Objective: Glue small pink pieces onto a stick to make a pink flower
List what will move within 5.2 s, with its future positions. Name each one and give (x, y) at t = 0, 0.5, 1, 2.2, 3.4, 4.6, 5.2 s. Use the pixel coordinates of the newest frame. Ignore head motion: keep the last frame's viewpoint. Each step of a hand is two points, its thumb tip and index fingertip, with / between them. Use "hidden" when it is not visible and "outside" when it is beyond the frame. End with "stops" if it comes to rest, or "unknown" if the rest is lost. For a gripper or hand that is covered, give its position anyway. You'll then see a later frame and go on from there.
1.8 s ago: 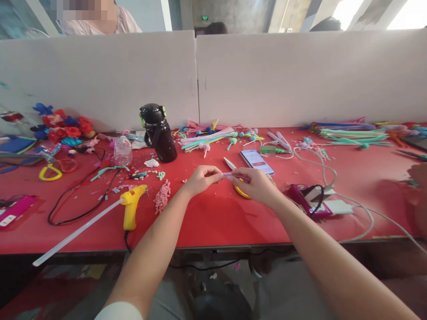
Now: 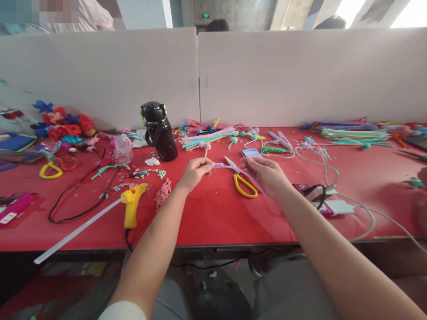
light purple pipe cleaner stem: (242, 172) (247, 181) (246, 184) (227, 143) (255, 199) (262, 209) (250, 203)
left hand: (216, 164)/(213, 171) (222, 168)/(216, 174) (225, 169)/(217, 174) (203, 155)/(202, 159) (238, 184)/(236, 190) (236, 185)/(236, 193) (227, 182)/(226, 188)
right hand: (245, 157)/(243, 161) (235, 165)/(234, 175) (229, 169)/(233, 184) (226, 171)/(241, 180) (235, 175)/(235, 165) (234, 173)/(234, 164) (228, 173)/(231, 168)

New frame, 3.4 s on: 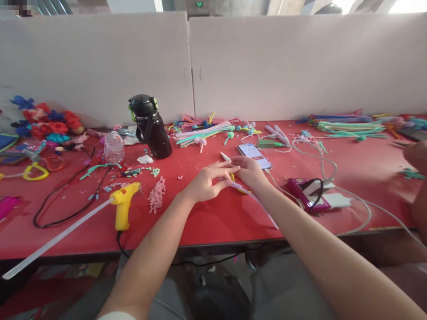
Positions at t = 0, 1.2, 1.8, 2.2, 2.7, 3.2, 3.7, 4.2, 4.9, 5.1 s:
light purple pipe cleaner stem: (252, 196) (259, 206) (247, 200) (223, 170) (219, 170) (223, 180) (220, 171) (222, 178) (219, 172) (220, 172)
left hand: (233, 180)/(232, 187) (232, 182)/(232, 190) (223, 178)/(222, 185) (215, 165)/(215, 172) (218, 165)/(215, 171) (226, 181)/(218, 185) (220, 169)/(216, 177) (223, 178)/(218, 182) (218, 165)/(215, 173) (220, 168)/(214, 177)
right hand: (230, 171)/(230, 161) (230, 169)/(230, 160) (224, 170)/(227, 164) (225, 159)/(225, 171) (221, 172)/(218, 173) (229, 178)/(225, 182) (224, 174)/(220, 177) (222, 177)/(223, 179) stops

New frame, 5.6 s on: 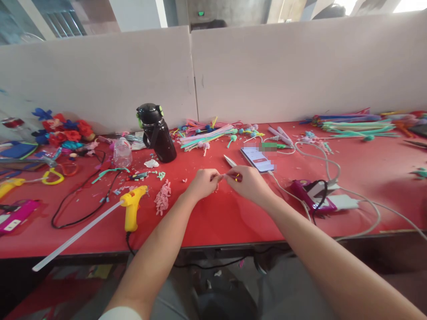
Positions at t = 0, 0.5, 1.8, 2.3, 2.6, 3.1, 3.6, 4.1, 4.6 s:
light purple pipe cleaner stem: (223, 176) (223, 174) (227, 176) (227, 174) (223, 172) (229, 179) (228, 175) (230, 182) (224, 170)
left hand: (225, 175)/(218, 186) (222, 166)/(217, 180) (228, 166)/(217, 183) (228, 171)/(220, 187) (221, 164)/(217, 179) (232, 171)/(221, 187) (225, 166)/(225, 182) (230, 182)/(226, 189) (221, 169)/(222, 176)
right hand: (227, 177)/(226, 179) (225, 178)/(225, 183) (227, 177)/(226, 179) (230, 175)/(227, 179) (226, 178)/(218, 179) (231, 176)/(226, 175) (236, 171)/(231, 172) (236, 176)/(234, 180) (229, 177)/(228, 183)

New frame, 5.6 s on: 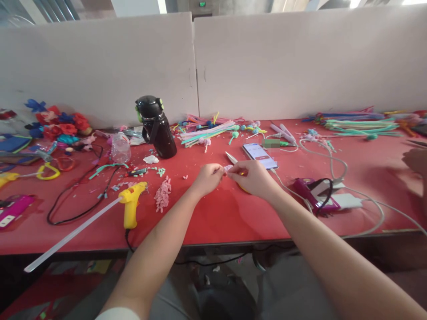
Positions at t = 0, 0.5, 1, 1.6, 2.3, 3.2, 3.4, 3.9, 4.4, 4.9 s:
light purple pipe cleaner stem: (227, 169) (233, 175) (229, 169) (226, 165) (234, 191) (227, 165) (227, 163) (229, 162) (229, 164) (228, 165)
left hand: (225, 169)/(223, 178) (232, 173)/(226, 182) (226, 170)/(226, 177) (226, 165)/(224, 170) (231, 191)/(229, 194) (224, 164)/(223, 171) (223, 164)/(224, 168) (227, 164)/(224, 171) (227, 166)/(223, 172) (234, 167)/(232, 172)
right hand: (230, 173)/(227, 175) (231, 176)/(231, 176) (224, 176)/(228, 180) (223, 172)/(226, 175) (231, 188)/(233, 190) (227, 171)/(226, 174) (226, 164)/(225, 171) (224, 164)/(226, 171) (228, 166)/(227, 169) (230, 175)/(235, 179)

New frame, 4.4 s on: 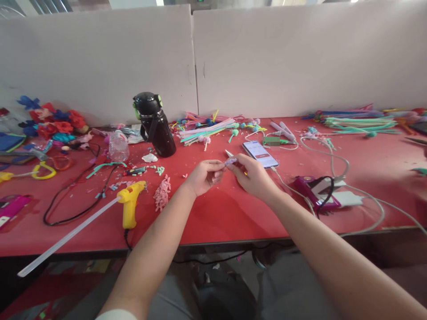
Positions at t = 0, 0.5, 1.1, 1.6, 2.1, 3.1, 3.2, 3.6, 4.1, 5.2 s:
right hand: (229, 165)/(227, 168) (230, 174)/(235, 178) (233, 166)/(225, 167) (225, 170)/(223, 169) (227, 168)/(223, 171) (230, 166)/(226, 164) (230, 166)/(228, 166) (228, 167)/(227, 170) (226, 169)/(226, 172) (228, 170)/(226, 174)

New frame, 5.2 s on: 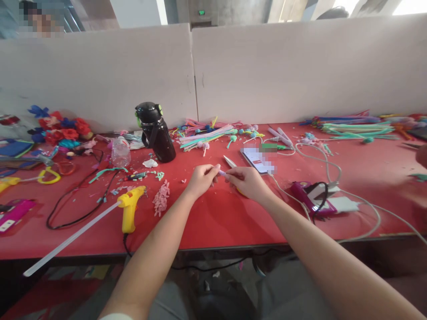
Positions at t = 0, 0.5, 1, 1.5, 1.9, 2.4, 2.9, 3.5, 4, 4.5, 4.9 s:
light purple pipe cleaner stem: (222, 172) (225, 175) (218, 184) (211, 191) (206, 197) (209, 197) (212, 197) (206, 192) (197, 179) (184, 161) (213, 180)
yellow hot glue gun: (129, 204) (129, 204) (129, 204) (131, 202) (121, 204) (196, 189) (250, 161) (244, 186) (250, 183) stops
left hand: (221, 165)/(218, 178) (228, 172)/(226, 178) (222, 179)/(223, 178) (124, 231)/(117, 222) (129, 228)/(123, 231) (202, 214)/(193, 217) (208, 203)/(202, 196) (209, 191)/(204, 194) unknown
right hand: (225, 176)/(224, 179) (225, 182)/(227, 189) (219, 186)/(223, 193) (210, 194)/(215, 204) (206, 199)/(209, 208) (202, 220)/(195, 212) (235, 177)/(241, 179) (228, 198)/(237, 200) (234, 192)/(240, 195) (232, 192)/(237, 194) (230, 194)/(238, 196)

